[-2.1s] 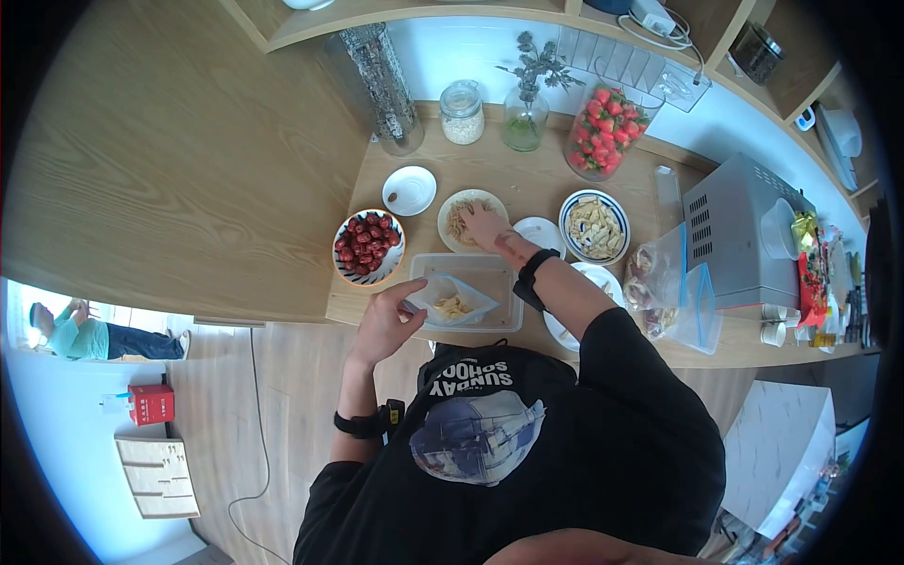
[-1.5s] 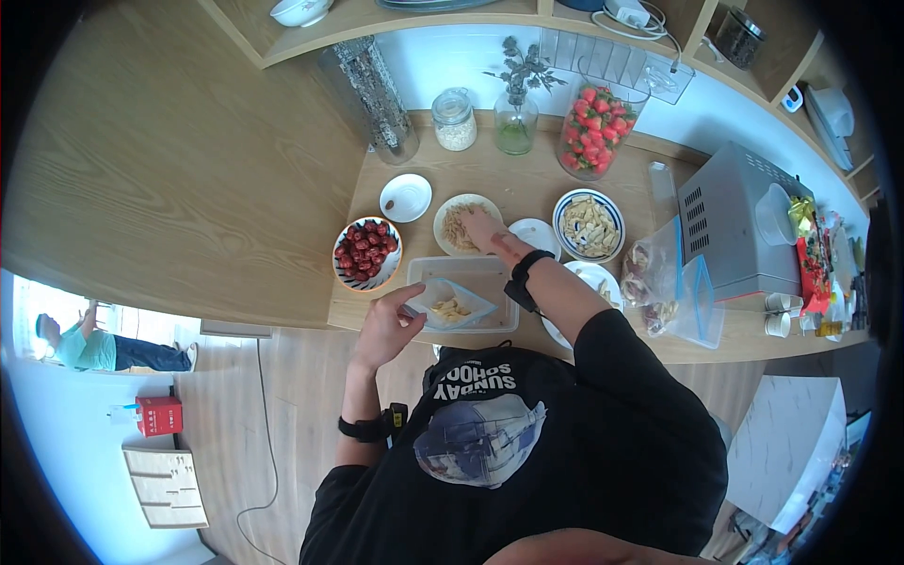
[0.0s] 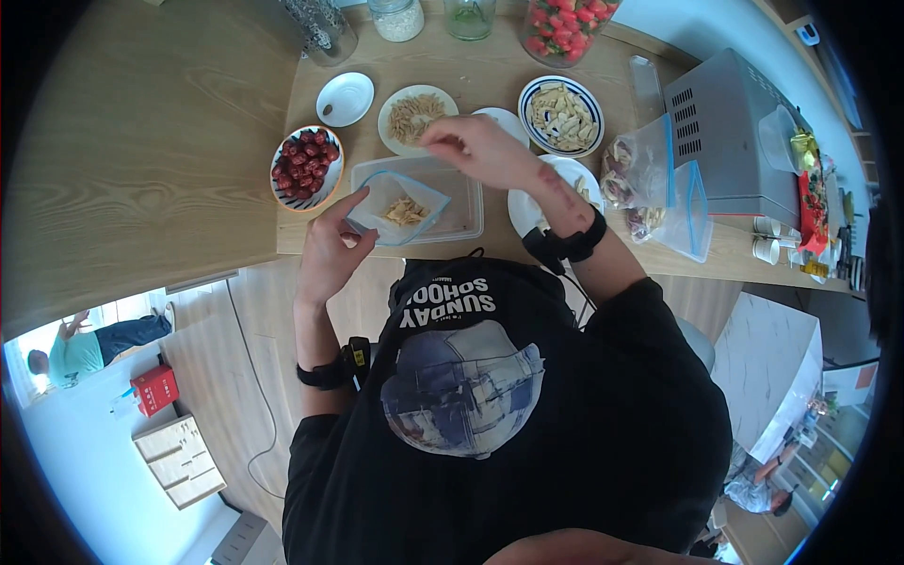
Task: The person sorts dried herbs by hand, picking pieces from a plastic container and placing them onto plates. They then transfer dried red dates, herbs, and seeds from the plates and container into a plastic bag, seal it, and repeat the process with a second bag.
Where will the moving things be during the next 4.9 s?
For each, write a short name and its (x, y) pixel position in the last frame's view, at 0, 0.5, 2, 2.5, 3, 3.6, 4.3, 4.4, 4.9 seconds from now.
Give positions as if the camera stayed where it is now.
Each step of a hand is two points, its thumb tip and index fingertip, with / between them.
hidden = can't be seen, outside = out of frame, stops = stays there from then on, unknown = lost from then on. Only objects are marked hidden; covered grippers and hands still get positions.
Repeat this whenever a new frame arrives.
clear zip bag with blue seal: (400, 208) (399, 210) (401, 212) (377, 215) (408, 209) stops
left hand: (373, 236)/(366, 190) (371, 233)/(369, 189) (373, 239)/(367, 195) (377, 227)/(370, 187) (390, 228)/(393, 185) (393, 221)/(395, 179) (393, 220)/(393, 177) (392, 221)/(391, 179) (388, 228)/(386, 186)
right hand: (435, 159)/(424, 152) (431, 138)/(425, 113) (423, 127)/(424, 124) (402, 214)/(399, 199) (559, 212)/(566, 191) (560, 195)/(562, 191) (546, 210)/(550, 180) (543, 215)/(546, 183) (544, 204)/(549, 194)

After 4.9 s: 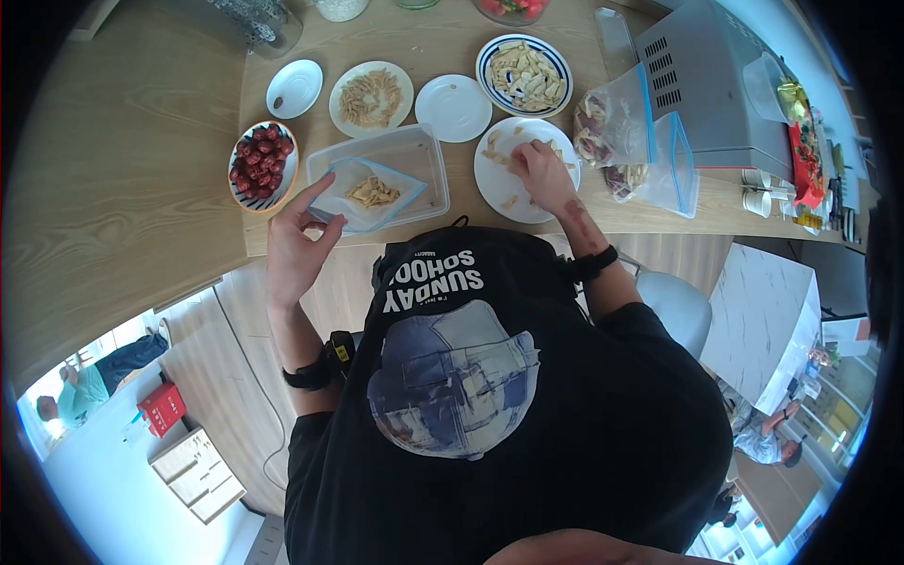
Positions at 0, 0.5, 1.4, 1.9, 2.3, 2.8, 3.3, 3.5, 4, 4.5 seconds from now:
clear zip bag with blue seal: (370, 194) (369, 192) (360, 173) stops
handful of dried red dates: hidden hidden hidden hidden (285, 158) (287, 162) (286, 163) (285, 166) (284, 177) (288, 181)
left hand: (341, 220)/(333, 175) (338, 224)/(329, 179) (267, 206)/(257, 183) (291, 162)/(282, 142) (290, 165)/(279, 156) (292, 166)/(276, 159) (294, 160)/(280, 165) (293, 164)/(281, 171) (293, 174)/(285, 178) (294, 185)/(284, 177)
right hand: (514, 170)/(518, 159) (520, 164)/(525, 157) (450, 152)/(446, 140) (516, 154)/(514, 148) (511, 156)/(509, 151) stops

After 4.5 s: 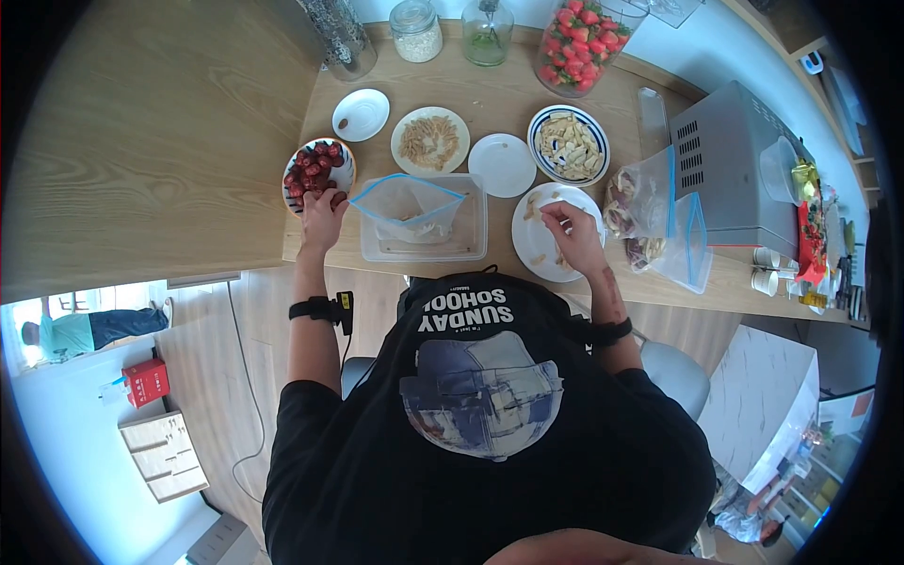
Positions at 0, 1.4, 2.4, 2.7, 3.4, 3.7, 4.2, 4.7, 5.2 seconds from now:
clear zip bag with blue seal: (410, 208) (413, 218) (420, 229) (417, 233) (412, 228) (413, 232) (418, 236) (402, 229) (418, 233)
handful of dried red dates: (338, 199) hidden (417, 222) stops
left hand: (345, 204)/(337, 194) (367, 219)/(360, 195) (385, 233)/(386, 214) (392, 253)/(398, 209) (379, 251)/(377, 216) (381, 242)/(374, 217) (394, 251)/(398, 202) stops
right hand: (546, 217)/(545, 213) (448, 214)/(449, 199) (566, 251)/(577, 224) (559, 248)/(566, 225) (560, 231)/(560, 225) (562, 220)/(564, 213) (537, 194)/(537, 183) (427, 242)/(423, 236) (552, 150)/(574, 127)

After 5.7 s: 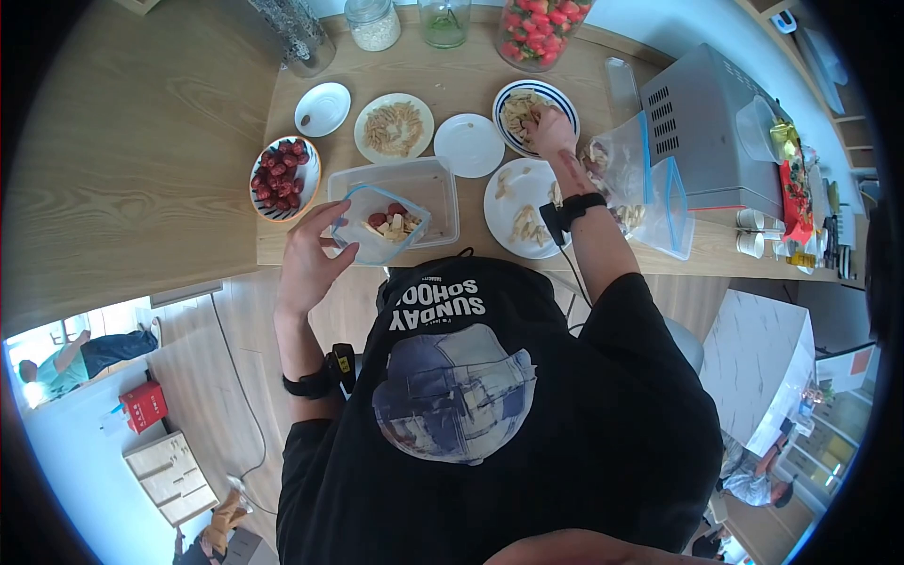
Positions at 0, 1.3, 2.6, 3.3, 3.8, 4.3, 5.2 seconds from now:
handful of pale dried root slices: (533, 124) (540, 117) (531, 117) (539, 120) (535, 98) (374, 225) hidden
right hand: (526, 124)/(535, 109) (535, 118)/(536, 111) (526, 123)/(534, 113) (532, 122)/(541, 113) (524, 103)/(533, 93) (375, 232)/(369, 217) (430, 203)/(431, 199)

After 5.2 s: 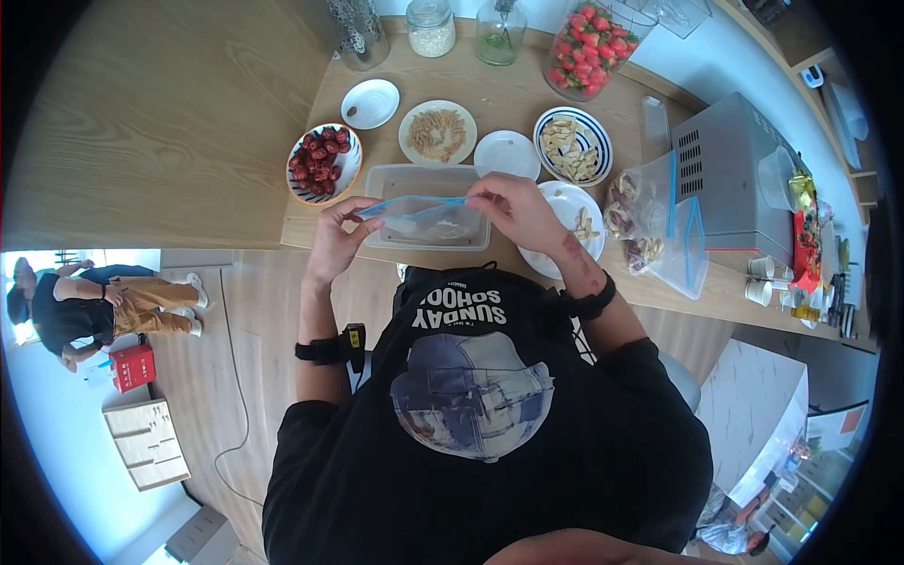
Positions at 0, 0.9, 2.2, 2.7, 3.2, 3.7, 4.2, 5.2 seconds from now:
left hand: (381, 220)/(381, 208) (426, 195)/(428, 188) (423, 192)/(424, 188) (422, 192)/(421, 191) (421, 189)/(418, 188) (419, 190)/(416, 187) stops
right hand: (473, 206)/(474, 202) (444, 204)/(451, 185) (441, 198)/(450, 189) (441, 195)/(450, 189) (442, 188)/(450, 186) (438, 191)/(446, 186) (443, 189)/(450, 185) (440, 196)/(449, 190)

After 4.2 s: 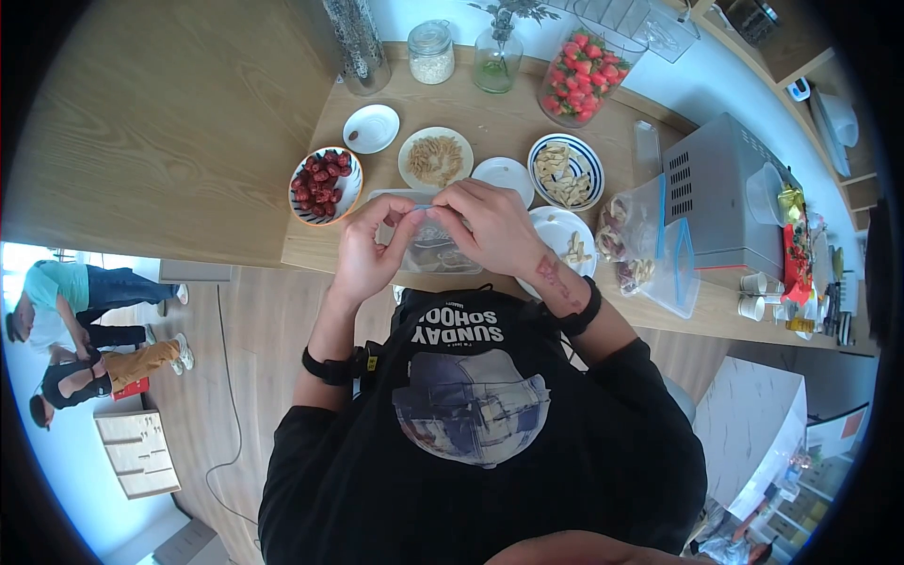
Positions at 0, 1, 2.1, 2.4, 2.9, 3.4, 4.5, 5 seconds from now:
clear zip bag with blue seal: (429, 243) (428, 240) (426, 242) (426, 244) (427, 245) (422, 249) (421, 232) (431, 222)
left hand: (418, 219)/(415, 214) (416, 222)/(410, 216) (413, 223)/(405, 218) (418, 225)/(415, 221) (415, 230)/(413, 226) (417, 229)/(412, 227) (350, 202)/(347, 210) (369, 197)/(372, 200)
right hand: (440, 215)/(447, 211) (438, 221)/(446, 216) (440, 224)/(452, 214) (439, 226)/(450, 217) (438, 229)/(447, 218) (433, 234)/(446, 227) (483, 222)/(512, 223) (492, 201)/(507, 201)

